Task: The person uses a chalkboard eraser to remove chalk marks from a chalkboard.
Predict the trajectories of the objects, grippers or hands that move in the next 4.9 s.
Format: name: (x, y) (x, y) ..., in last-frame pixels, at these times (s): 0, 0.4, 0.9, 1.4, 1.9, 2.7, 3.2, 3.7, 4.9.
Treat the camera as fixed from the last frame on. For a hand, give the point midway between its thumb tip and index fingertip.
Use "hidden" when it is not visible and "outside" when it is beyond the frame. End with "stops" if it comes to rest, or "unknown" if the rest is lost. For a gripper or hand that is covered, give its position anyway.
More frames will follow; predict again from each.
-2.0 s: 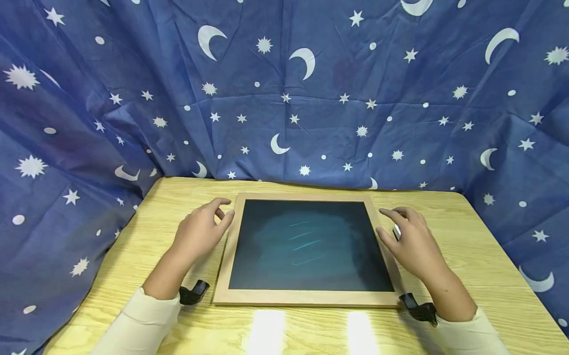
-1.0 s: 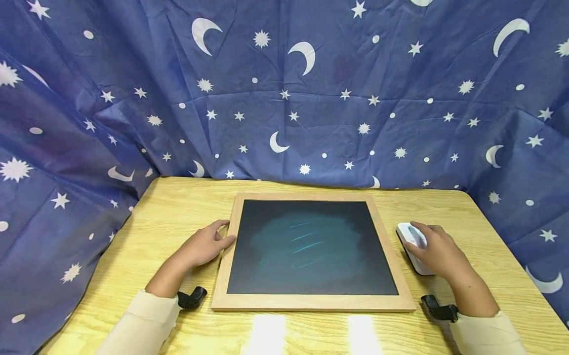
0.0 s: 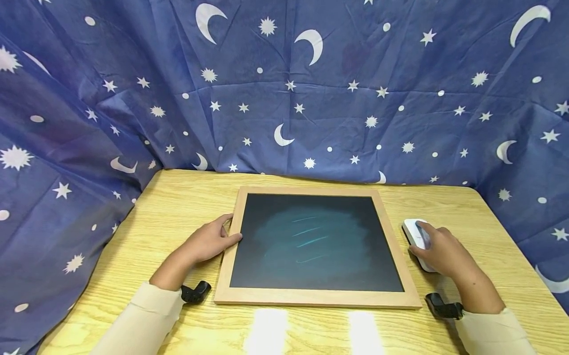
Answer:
white chalkboard eraser: (421, 245) (421, 245) (418, 244) (413, 242) (405, 241) (377, 245) (359, 247) (351, 254) (329, 258)
right hand: (415, 235) (415, 236) (411, 234) (407, 231) (399, 231) (372, 239) (356, 241) (347, 252) (323, 259)

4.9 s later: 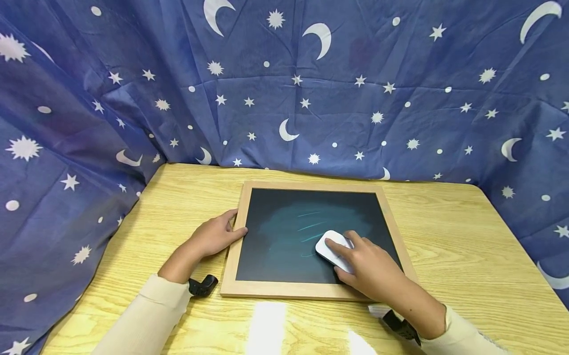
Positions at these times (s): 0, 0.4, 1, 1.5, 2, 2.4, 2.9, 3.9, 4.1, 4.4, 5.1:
white chalkboard eraser: (339, 252) (315, 256) (362, 251) (380, 254) (375, 255) (347, 255) (304, 258) (371, 241) (371, 242) (368, 241) (323, 253)
right hand: (329, 255) (306, 259) (352, 253) (368, 253) (364, 253) (337, 254) (293, 260) (361, 240) (360, 241) (358, 242) (313, 258)

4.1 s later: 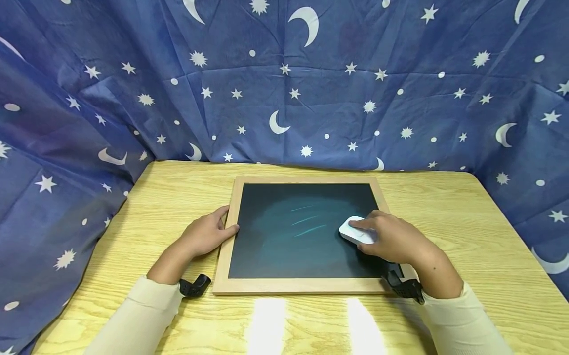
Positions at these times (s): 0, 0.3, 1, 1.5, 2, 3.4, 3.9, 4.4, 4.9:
white chalkboard eraser: (365, 235) (361, 234) (316, 248) (328, 244) (362, 226) (339, 241) (362, 229) (354, 233) (323, 249)
right hand: (354, 235) (351, 235) (306, 254) (319, 246) (353, 228) (330, 244) (353, 231) (343, 235) (313, 253)

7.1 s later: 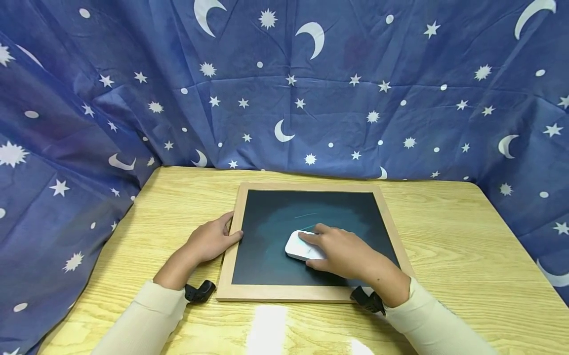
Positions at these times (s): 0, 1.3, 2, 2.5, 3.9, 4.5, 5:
white chalkboard eraser: (309, 248) (360, 241) (296, 247) (340, 236) (311, 234) (304, 235) (361, 225)
right hand: (302, 248) (352, 239) (288, 248) (333, 235) (303, 234) (297, 236) (354, 223)

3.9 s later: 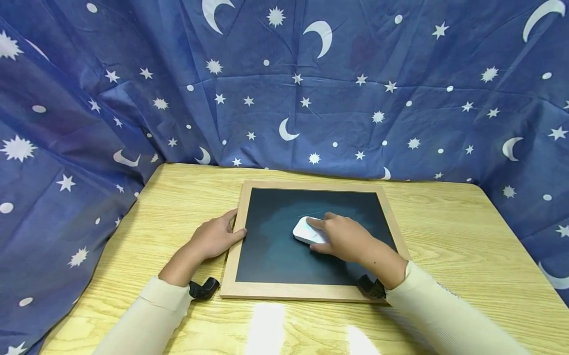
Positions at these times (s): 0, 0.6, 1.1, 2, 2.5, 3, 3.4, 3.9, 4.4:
white chalkboard eraser: (316, 234) (309, 234) (365, 225) (359, 226) (306, 237) (314, 234) (347, 227) (365, 226) (354, 223)
right hand: (308, 233) (301, 235) (358, 223) (351, 224) (299, 237) (307, 233) (341, 225) (357, 224) (347, 221)

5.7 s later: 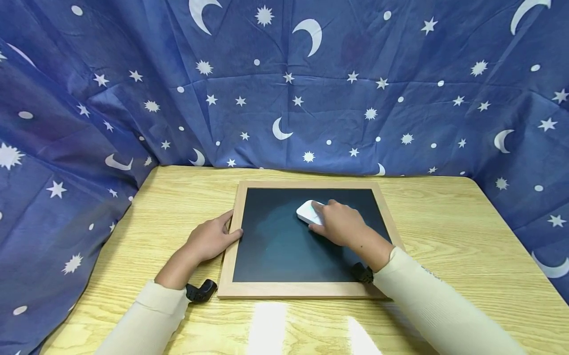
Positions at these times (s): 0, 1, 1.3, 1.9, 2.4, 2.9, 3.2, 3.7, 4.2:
white chalkboard eraser: (317, 217) (361, 211) (356, 210) (306, 222) (289, 233) (317, 220) (342, 214) (342, 216) (307, 227)
right hand: (310, 215) (355, 208) (350, 208) (299, 221) (281, 233) (311, 219) (335, 213) (334, 214) (300, 228)

